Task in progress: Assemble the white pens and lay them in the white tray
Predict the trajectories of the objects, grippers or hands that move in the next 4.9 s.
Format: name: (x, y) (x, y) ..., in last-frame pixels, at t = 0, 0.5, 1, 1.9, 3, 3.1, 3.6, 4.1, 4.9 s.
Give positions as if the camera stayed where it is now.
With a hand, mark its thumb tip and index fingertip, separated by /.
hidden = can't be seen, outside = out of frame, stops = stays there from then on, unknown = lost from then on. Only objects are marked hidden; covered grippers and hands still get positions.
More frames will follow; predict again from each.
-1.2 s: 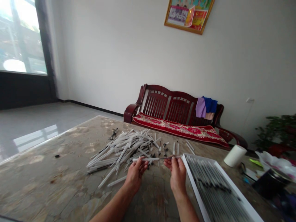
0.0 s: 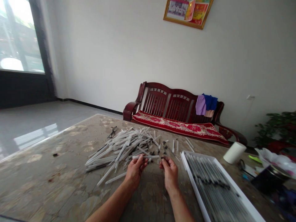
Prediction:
left hand: (144, 156)/(143, 156) (143, 157)/(144, 156) (144, 157)/(144, 157) (147, 158)/(146, 159) (147, 156)/(146, 159) (147, 157)/(146, 159) (148, 157)/(147, 160) (148, 157)/(146, 161) (153, 163)/(152, 161)
right hand: (163, 159)/(162, 157) (162, 159)/(162, 157) (162, 160)/(161, 158) (163, 160)/(160, 167) (163, 161)/(160, 166) (162, 161)/(160, 166) (162, 161)/(161, 170) (162, 159)/(160, 172) (172, 176)/(169, 177)

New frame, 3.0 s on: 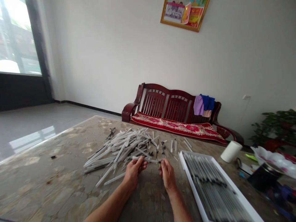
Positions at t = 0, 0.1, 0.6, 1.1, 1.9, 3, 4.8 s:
left hand: (146, 157)/(144, 159) (146, 157)/(144, 160) (146, 157)/(145, 160) (146, 157)/(145, 161) (151, 163)/(150, 161) (148, 165)/(150, 166) (148, 161)/(147, 159)
right hand: (162, 161)/(158, 166) (160, 161)/(158, 166) (160, 160)/(159, 170) (160, 159)/(159, 172) (171, 176)/(168, 177) (169, 170)/(166, 168) (166, 163)/(164, 158)

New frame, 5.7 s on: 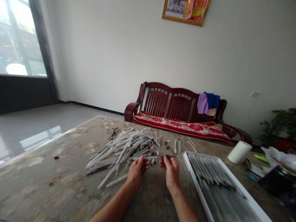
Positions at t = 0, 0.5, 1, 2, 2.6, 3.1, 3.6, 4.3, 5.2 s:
white pen barrel: (145, 158) (147, 159) (149, 159) (141, 153) (144, 156) (144, 158) stops
small black pen tip: hidden hidden hidden (146, 164) (160, 157) (159, 158) (160, 160) (161, 158) hidden
left hand: (144, 155)/(147, 156) (145, 158)/(148, 157) (147, 159)/(149, 157) (141, 152)/(141, 153) (145, 155)/(145, 155) (147, 156)/(147, 157) (148, 157)/(147, 158) (147, 157)/(147, 157) (149, 159)/(147, 158)
right hand: (165, 156)/(164, 157) (163, 157)/(162, 158) (162, 158)/(161, 158) (147, 166)/(145, 166) (159, 159)/(158, 157) (159, 160)/(158, 157) (158, 161)/(158, 159) (160, 159)/(160, 158) (158, 162)/(156, 162)

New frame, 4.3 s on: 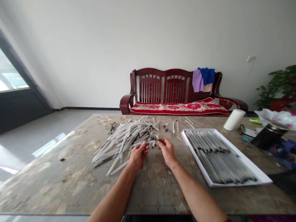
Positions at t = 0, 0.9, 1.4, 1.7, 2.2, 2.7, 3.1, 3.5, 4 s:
white pen barrel: (144, 143) (145, 143) (145, 144) (145, 144) (146, 143) (145, 144) (145, 144) (150, 143) (158, 137)
left hand: (146, 142)/(146, 142) (147, 143)/(147, 143) (147, 144)/(147, 144) (147, 143)/(147, 144) (147, 143)/(147, 145) (147, 142)/(147, 146) (147, 142)/(147, 146) (151, 146)/(149, 148) (145, 144)/(146, 144)
right hand: (158, 141)/(158, 140) (157, 144)/(156, 144) (157, 143)/(156, 151) (155, 143)/(155, 149) (157, 141)/(156, 151) (155, 143)/(155, 151) (155, 143)/(155, 151) (159, 140)/(159, 150) (160, 138)/(158, 137)

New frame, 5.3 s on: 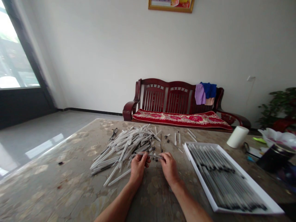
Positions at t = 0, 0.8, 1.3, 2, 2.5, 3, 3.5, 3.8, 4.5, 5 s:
white pen barrel: (152, 156) (152, 156) (182, 152) (217, 171) hidden hidden hidden hidden hidden hidden
white pen barrel: hidden hidden hidden hidden hidden hidden hidden hidden (130, 167) (145, 163)
left hand: (148, 153)/(148, 155) (149, 154)/(149, 156) (155, 161)/(155, 159) (157, 165)/(157, 165) (158, 167)/(159, 169) (151, 166)/(151, 170) (150, 166)/(151, 168) (151, 167)/(151, 169) (126, 172)/(128, 169) (137, 169)/(138, 169)
right hand: (161, 158)/(158, 156) (157, 158)/(158, 156) (184, 146)/(181, 146) (219, 178)/(218, 180) (213, 172)/(217, 177) (156, 157)/(153, 154) (153, 153)/(150, 154) (157, 151)/(154, 153) (149, 151)/(146, 153) (163, 152)/(162, 153)

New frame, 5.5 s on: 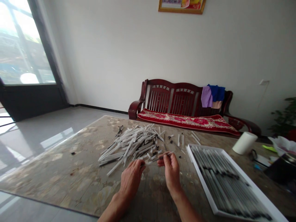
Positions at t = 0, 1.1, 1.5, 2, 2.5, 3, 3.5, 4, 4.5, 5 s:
white pen barrel: (151, 160) (148, 161) (143, 157) (140, 156) (141, 155) (143, 153) (144, 154) stops
left hand: (143, 166)/(144, 166) (152, 161)/(153, 162) (149, 157)/(148, 161) (143, 154)/(144, 160) (145, 152)/(146, 158) (146, 151)/(147, 156) (146, 152)/(148, 157) (148, 152)/(149, 157) (149, 154)/(149, 157) (149, 155)/(150, 157)
right hand: (165, 154)/(163, 156) (161, 161)/(161, 161) (165, 160)/(162, 157) (161, 157)/(159, 156) (162, 155)/(160, 155) (159, 153)/(158, 152) (158, 153)/(157, 152) (157, 153)/(157, 153) (158, 155)/(156, 160) (159, 154)/(158, 162)

